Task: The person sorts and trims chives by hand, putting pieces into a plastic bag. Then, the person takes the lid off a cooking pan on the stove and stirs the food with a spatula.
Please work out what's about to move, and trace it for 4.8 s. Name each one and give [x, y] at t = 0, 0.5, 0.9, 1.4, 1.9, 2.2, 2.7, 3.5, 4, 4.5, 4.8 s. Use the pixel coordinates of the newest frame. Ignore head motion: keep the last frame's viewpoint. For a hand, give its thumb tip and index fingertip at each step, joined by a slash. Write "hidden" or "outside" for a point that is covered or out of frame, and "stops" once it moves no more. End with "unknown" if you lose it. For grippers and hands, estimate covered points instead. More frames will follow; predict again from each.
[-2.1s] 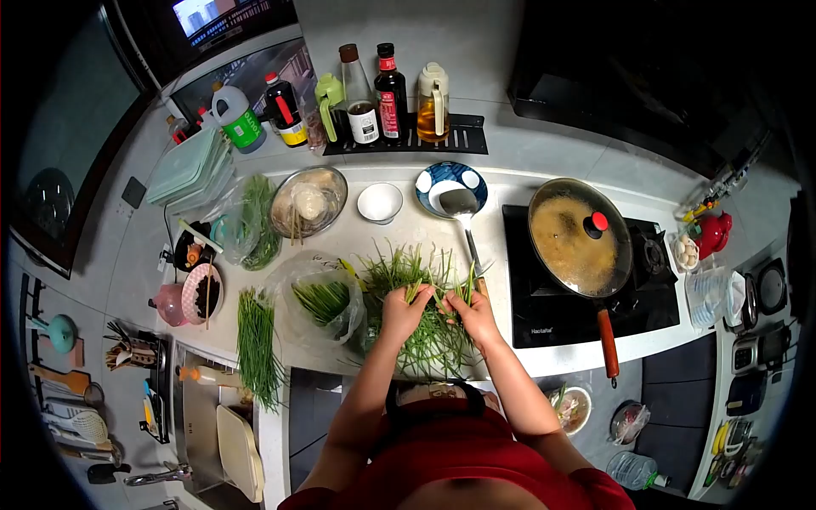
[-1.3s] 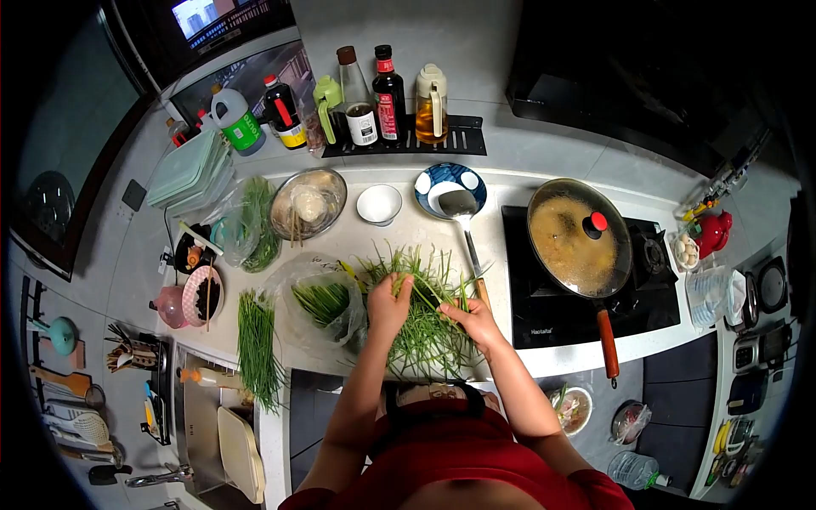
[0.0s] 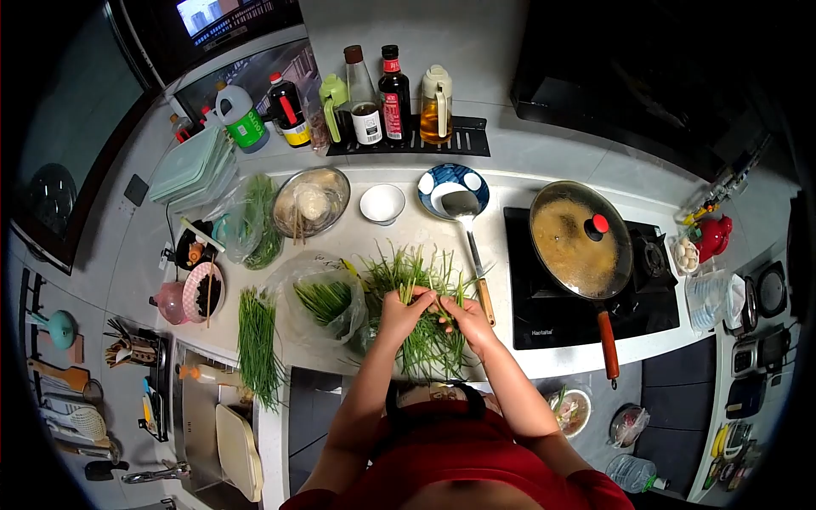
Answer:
left hand: [432, 293]/[432, 293] [414, 278]/[407, 281] [407, 278]/[399, 284] [396, 268]/[402, 272] [393, 272]/[398, 278] [432, 288]/[428, 284] [409, 273]/[407, 279] [445, 288]/[443, 294] [431, 278]/[435, 286] [433, 282]/[431, 285] [416, 275]/[410, 278]
right hand: [442, 300]/[434, 305] [442, 301]/[437, 309] [456, 296]/[447, 302] [475, 288]/[462, 294] [459, 293]/[443, 302] [445, 303]/[431, 314] [447, 304]/[443, 315] [451, 296]/[445, 311] [449, 292]/[435, 302] [446, 298]/[443, 296] [453, 299]/[446, 304]

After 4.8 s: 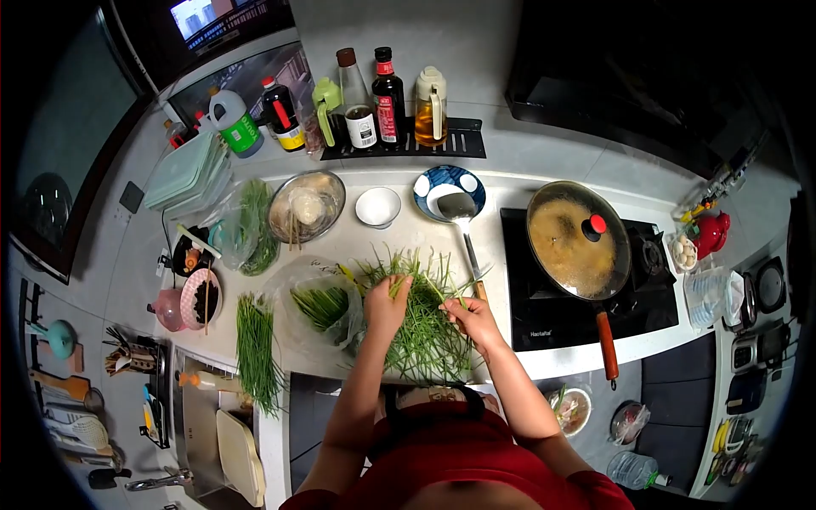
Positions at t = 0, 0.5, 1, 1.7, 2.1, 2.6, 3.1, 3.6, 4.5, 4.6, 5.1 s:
bunch of green chives: [414, 319] [422, 325] [410, 320] [422, 329] [420, 327] [422, 325] [422, 321] [424, 324] [424, 323] [429, 322] [447, 304]
left hand: [410, 279]/[405, 282] [432, 291]/[427, 297] [411, 281]/[409, 280] [434, 297]/[432, 290] [418, 291]/[414, 279] [427, 282]/[430, 291] [409, 274]/[424, 278] [436, 288]/[431, 298] [422, 266]/[430, 280] [433, 265]/[436, 272] [384, 287]/[405, 288]
right hand: [448, 303]/[441, 308] [445, 301]/[433, 313] [446, 301]/[438, 313] [445, 301]/[434, 312] [446, 306]/[440, 319] [441, 304]/[429, 314] [445, 301]/[440, 308] [437, 305]/[436, 308] [421, 316]/[416, 312] [422, 313]/[419, 311] [489, 273]/[484, 271]

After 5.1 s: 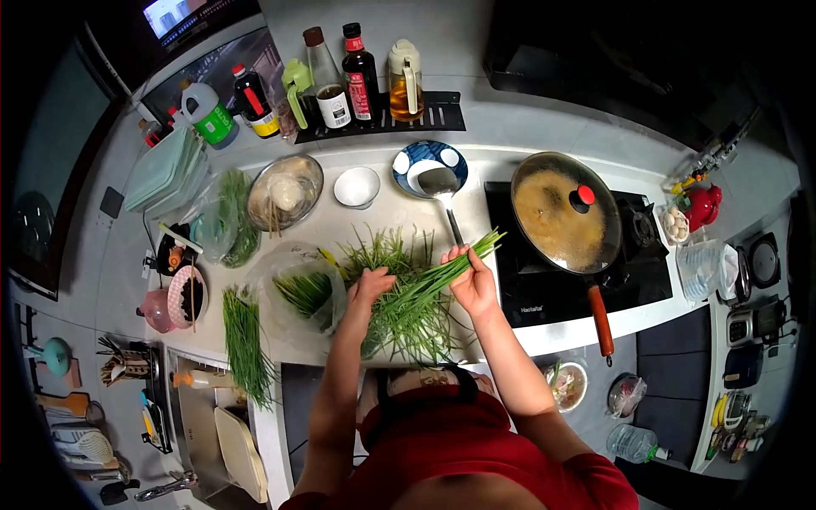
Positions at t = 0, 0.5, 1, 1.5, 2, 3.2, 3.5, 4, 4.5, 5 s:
bunch of green chives: [431, 283] [426, 284] [430, 285] [423, 289] [421, 271] [418, 278] [419, 275] [417, 277] [413, 297] [424, 317]
left hand: [364, 269]/[386, 269] [405, 292]/[404, 285] [416, 289]/[416, 280] [380, 270]/[381, 269] [358, 292]/[369, 310] [369, 291]/[372, 296] [366, 294]/[370, 284] [351, 281]/[357, 269] [342, 271]/[343, 266] [354, 265]/[352, 259]
right hand: [473, 249]/[467, 247] [473, 250]/[470, 250] [470, 253]/[466, 253] [467, 258]/[464, 261] [478, 262]/[477, 260] [472, 265]/[471, 263] [471, 263]/[472, 262] [472, 266]/[470, 264] [452, 272]/[457, 278] [446, 274]/[445, 276]

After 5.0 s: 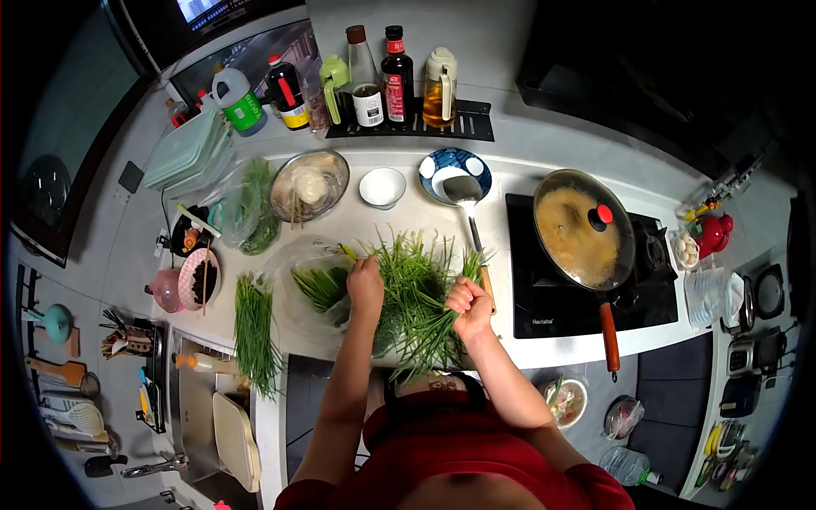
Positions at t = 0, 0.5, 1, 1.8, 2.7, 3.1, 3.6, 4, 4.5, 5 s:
bunch of green chives: [442, 319] [463, 311] [455, 308] [453, 304] [458, 297] [457, 297] [466, 311] [399, 300] [232, 315] [239, 310]
left hand: [376, 262]/[374, 257] [387, 278]/[384, 273] [429, 304]/[423, 305] [394, 285]/[391, 283] [435, 321]/[433, 316] [427, 304]/[425, 304] [398, 277]/[394, 282] [396, 282]/[401, 279] [246, 303]/[239, 298] [252, 316]/[236, 303]
right hand: [467, 279]/[466, 281] [510, 261]/[507, 276] [509, 262]/[505, 278] [513, 266]/[507, 284] [518, 264]/[513, 281] [513, 265]/[506, 282] [482, 267]/[483, 279] [388, 295]/[391, 280] [300, 320]/[297, 311] [317, 296]/[322, 289]

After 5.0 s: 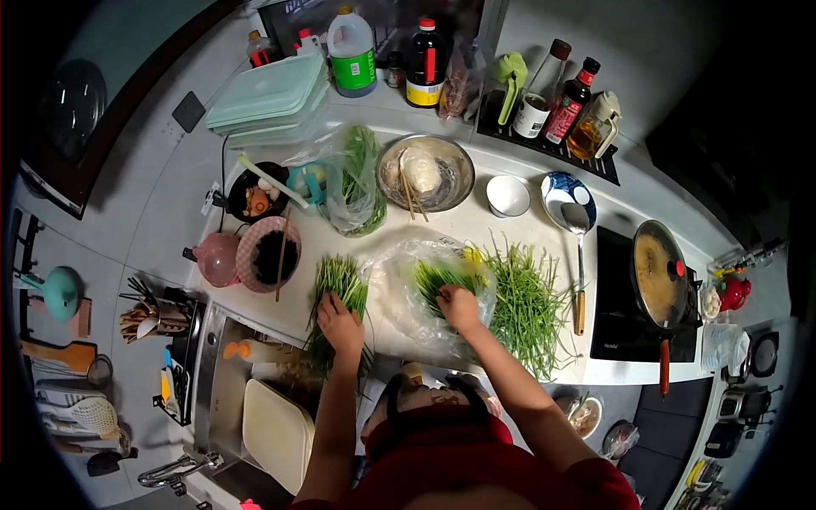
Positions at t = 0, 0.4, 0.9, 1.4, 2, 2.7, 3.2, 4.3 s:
small bunch of green chives: hidden [440, 279] [461, 285] [529, 304] [608, 324] [601, 328] [577, 325] [581, 331]
left hand: [349, 311]/[332, 294] [411, 308]/[416, 293] [443, 296]/[444, 278] [511, 315]/[519, 294] [599, 298]/[595, 295] [559, 285]/[553, 277] [553, 293]/[549, 291] [579, 301]/[573, 299]
right hand: [438, 299]/[443, 292] [431, 298]/[439, 292] [470, 289]/[466, 282] [561, 278]/[550, 283] [610, 307]/[604, 306] [596, 313]/[592, 320] [573, 308]/[571, 316] [577, 314]/[565, 317]

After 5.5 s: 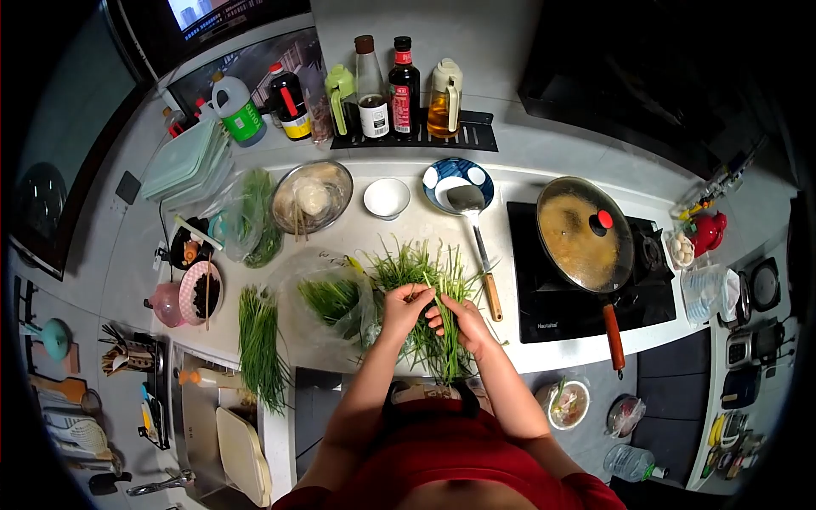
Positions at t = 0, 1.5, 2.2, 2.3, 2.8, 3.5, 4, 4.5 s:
small bunch of green chives: [449, 319] [450, 327] [456, 326] [456, 325] [464, 324] [458, 323] stops
left hand: [431, 291]/[430, 289] [423, 285]/[431, 288] [435, 299]/[437, 296] [433, 300]/[432, 298] [413, 278]/[408, 274] [429, 286]/[428, 290] [407, 273]/[400, 268] [429, 273]/[431, 284]

